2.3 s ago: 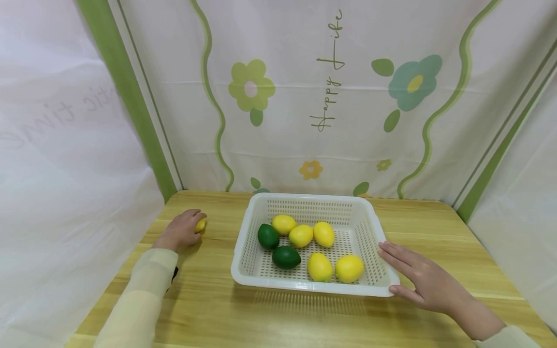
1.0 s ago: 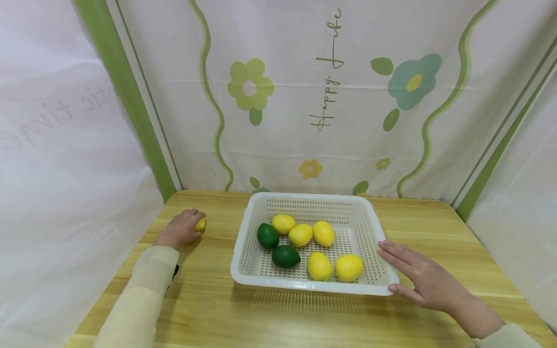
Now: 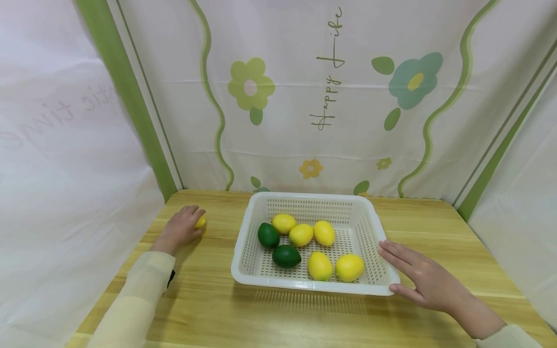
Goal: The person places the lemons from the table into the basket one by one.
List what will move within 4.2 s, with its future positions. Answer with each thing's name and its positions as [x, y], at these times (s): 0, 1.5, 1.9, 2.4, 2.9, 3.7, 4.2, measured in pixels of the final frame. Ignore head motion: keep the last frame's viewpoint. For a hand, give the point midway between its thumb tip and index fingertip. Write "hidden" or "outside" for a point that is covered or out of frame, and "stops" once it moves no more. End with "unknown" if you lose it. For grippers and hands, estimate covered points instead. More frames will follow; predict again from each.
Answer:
yellow lemon: [198, 221] [204, 215] [208, 214] [213, 215] [221, 214] [237, 218] [249, 224]
left hand: [200, 221] [208, 218] [212, 218] [218, 217] [226, 216] [243, 223] [255, 229]

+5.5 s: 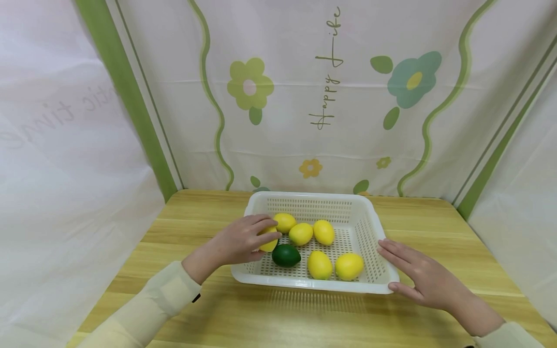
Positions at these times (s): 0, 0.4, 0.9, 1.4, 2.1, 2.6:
yellow lemon: [266, 239] [268, 243] [270, 246] [269, 250] [268, 253] [278, 255]
left hand: [274, 247] [275, 251] [277, 253] [274, 256] stops

